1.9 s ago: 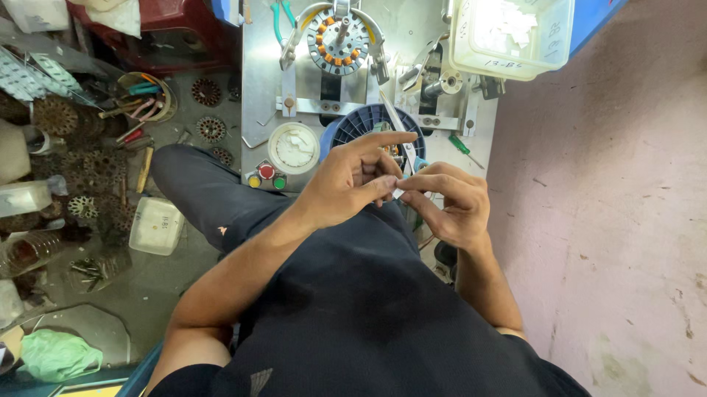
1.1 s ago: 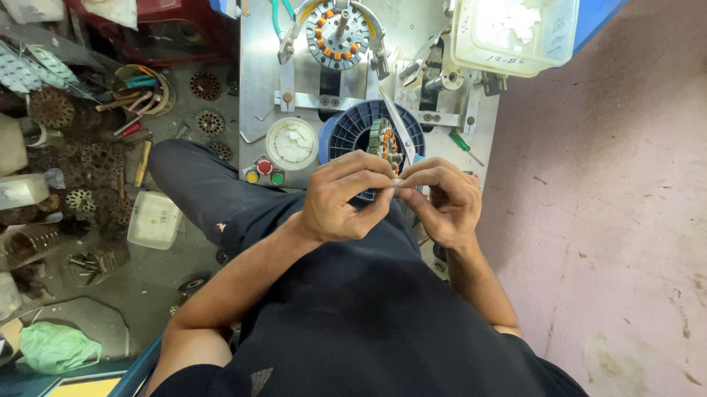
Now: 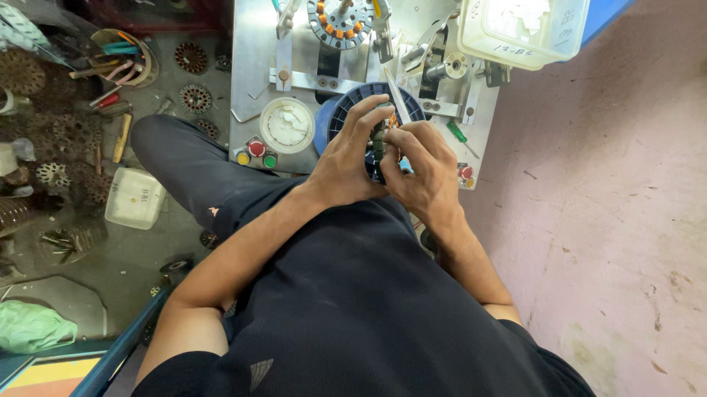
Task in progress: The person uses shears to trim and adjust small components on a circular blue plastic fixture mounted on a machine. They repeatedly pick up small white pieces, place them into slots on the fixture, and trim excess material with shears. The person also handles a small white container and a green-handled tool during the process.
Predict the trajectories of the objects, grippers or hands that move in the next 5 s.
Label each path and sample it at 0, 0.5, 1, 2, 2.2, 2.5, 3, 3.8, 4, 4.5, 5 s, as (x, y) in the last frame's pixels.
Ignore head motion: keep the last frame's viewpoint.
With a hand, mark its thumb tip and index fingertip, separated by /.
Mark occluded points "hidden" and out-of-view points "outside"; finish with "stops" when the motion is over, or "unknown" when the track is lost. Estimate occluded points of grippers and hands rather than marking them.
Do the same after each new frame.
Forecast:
copper-wound stator with green rim and shaft: (382, 141) (385, 142) (381, 147) (384, 146) (388, 146) (395, 143) (400, 166) stops
blue-handled scissors: (402, 114) (402, 114) (402, 114) (402, 114) (402, 114) (402, 114) (402, 114) (424, 157) (473, 174) (411, 200) (414, 199)
small white insulation paper piece: hidden hidden hidden hidden hidden hidden hidden (390, 140) (391, 133) (381, 110) (383, 111)
left hand: (397, 182)/(389, 109) (379, 166)/(375, 131) (371, 145)/(374, 140) (376, 167)/(370, 148) (378, 166)/(370, 148) (370, 164)/(368, 147) (412, 157)/(410, 110) (388, 147)/(389, 127) (390, 136)/(386, 119) (391, 115)/(383, 98) (390, 115)/(384, 102)
right hand: (391, 144)/(388, 132) (394, 150)/(394, 130) (389, 145)/(392, 138) (416, 131)/(410, 126) (517, 17)/(519, 2) outside/(514, 3) (457, 116)/(471, 68) (427, 188)/(433, 175) (450, 213)/(443, 189) (394, 237)/(397, 207) (399, 230)/(402, 204)

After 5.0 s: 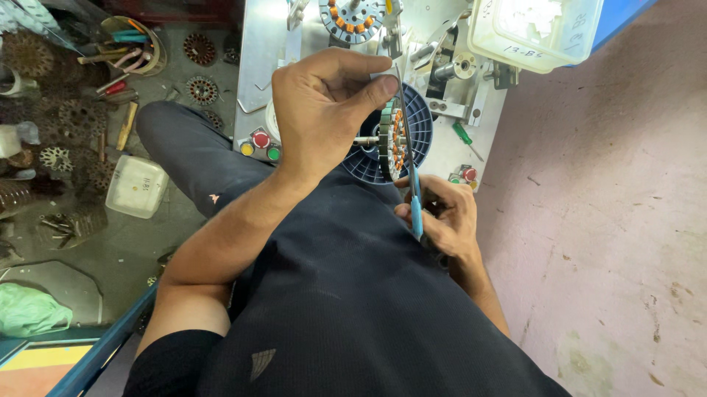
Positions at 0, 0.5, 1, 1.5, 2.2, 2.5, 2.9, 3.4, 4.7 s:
copper-wound stator with green rim and shaft: (392, 140) (392, 140) (392, 140) (392, 140) (392, 140) (395, 121) (389, 114) (390, 114) (387, 123)
blue-handled scissors: (412, 172) (432, 130) (407, 94) stops
small white insulation paper piece: (384, 75) (393, 84) (412, 138) (418, 142) (410, 124) (405, 108) (395, 113) hidden hidden
left hand: (391, 80)/(385, 66) (402, 102)/(398, 75) (412, 142)/(401, 123) (412, 144)/(412, 135) (404, 139)/(404, 125) (406, 174)/(408, 82) (406, 164)/(399, 89) (390, 154)/(383, 102) (380, 127)/(383, 118)
right hand: (396, 208)/(401, 183) (424, 158)/(445, 148) (421, 143)/(427, 133) (423, 151)/(430, 138) (415, 133)/(419, 116) (408, 114)/(412, 100) (403, 124)/(400, 110) (402, 120)/(399, 111) (405, 132)/(404, 104)

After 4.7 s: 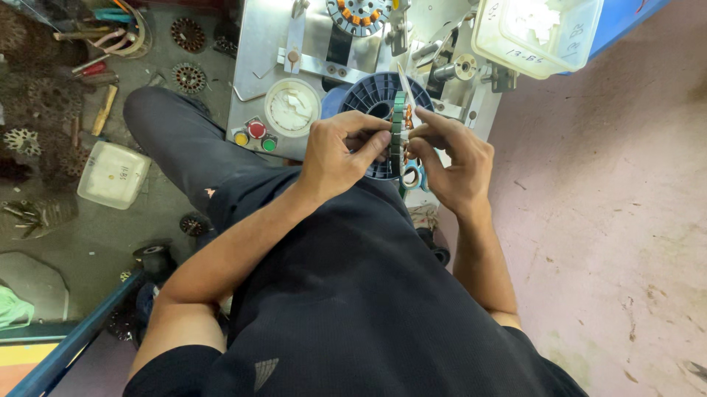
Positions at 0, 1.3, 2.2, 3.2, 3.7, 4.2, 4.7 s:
copper-wound stator with green rim and shaft: (400, 135) (395, 126) (401, 119) (415, 123) (415, 128) stops
left hand: (386, 135)/(390, 126) (386, 126)/(385, 126) (389, 130)/(385, 126) (396, 140)/(395, 128) (389, 134)/(395, 122) (393, 144)/(390, 133) (414, 141)/(413, 118)
right hand: (410, 141)/(412, 114) (407, 128)/(407, 132) (408, 128)/(411, 120) (410, 137)/(410, 121) (412, 139)/(409, 130) (404, 138)/(408, 128) (412, 150)/(419, 140)

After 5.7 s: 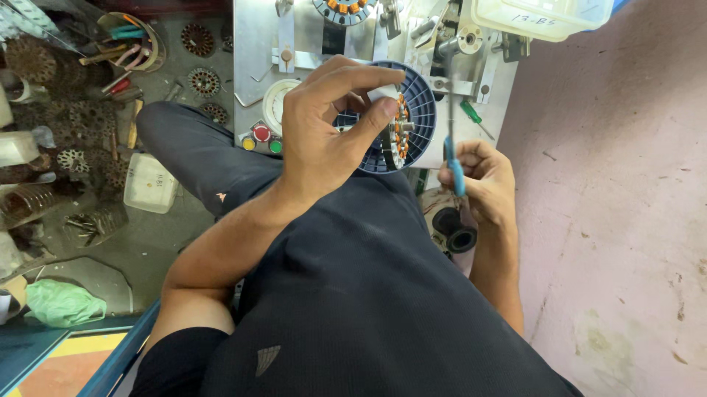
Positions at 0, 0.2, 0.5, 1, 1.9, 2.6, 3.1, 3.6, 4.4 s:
copper-wound stator with green rim and shaft: (395, 131) (395, 131) (395, 131) (395, 131) (395, 131) (395, 131) (395, 131) (395, 131) (378, 120)
blue-handled scissors: (451, 132) (478, 145) (448, 161) (415, 153) (424, 163) (400, 105) stops
small white insulation paper piece: (382, 94) (391, 78) (388, 66) (383, 62) (396, 72) (392, 126) (376, 140) (381, 137) hidden
left hand: (394, 103)/(394, 80) (392, 83)/(379, 79) (391, 71)/(388, 49) (389, 63)/(378, 53) (397, 77)/(391, 66) (385, 124)/(381, 117) (364, 151)/(366, 142) (353, 160)/(348, 133) (367, 135)/(367, 116)
right hand: (439, 170)/(445, 152) (459, 210)/(444, 173) (432, 228)/(422, 187) (397, 205)/(405, 184) (409, 206)/(417, 187) (415, 141)/(417, 128) (379, 152)/(384, 143) (385, 143)/(388, 125) (386, 120)/(383, 112)

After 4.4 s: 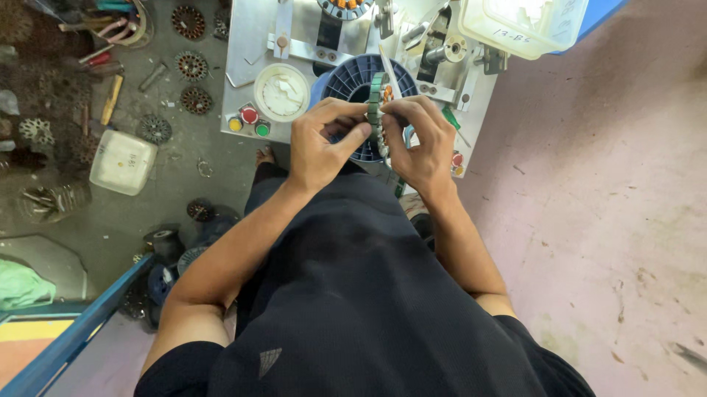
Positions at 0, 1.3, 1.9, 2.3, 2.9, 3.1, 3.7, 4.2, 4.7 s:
left hand: (367, 127)/(370, 109) (354, 111)/(359, 99) (356, 117)/(357, 108) (352, 112)/(354, 104) (349, 105)/(351, 101) (348, 114)/(349, 104) (358, 83)/(357, 76) (438, 93)/(441, 36) (383, 104)/(384, 100)
right hand: (387, 114)/(386, 106) (374, 114)/(376, 104) (377, 116)/(377, 108) (374, 109)/(375, 105) (411, 81)/(411, 81) outside outside (465, 57)/(460, 43) (405, 148)/(419, 137)

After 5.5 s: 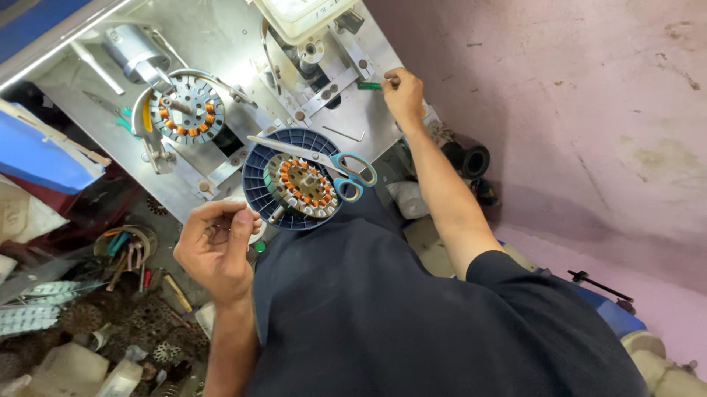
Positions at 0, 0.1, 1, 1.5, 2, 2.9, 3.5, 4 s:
blue-handled scissors: (321, 159) (321, 159) (321, 159) (321, 159) (321, 159) (326, 172) (324, 207) (329, 176)
small white insulation paper piece: hidden hidden hidden hidden hidden (190, 222) (211, 211) (209, 216)
left hand: (242, 210)/(236, 202) (247, 204)/(241, 197) (270, 220)/(260, 213) (261, 216)/(255, 212) (268, 195)/(224, 164) (197, 226)/(184, 211) (219, 212)/(208, 202) (217, 221)/(202, 209)
right hand: (383, 81)/(386, 75) (374, 77)/(380, 70) outside outside (276, 31)/(272, 38) (338, 201)/(344, 183) (341, 255)/(334, 232) (346, 224)/(344, 205)

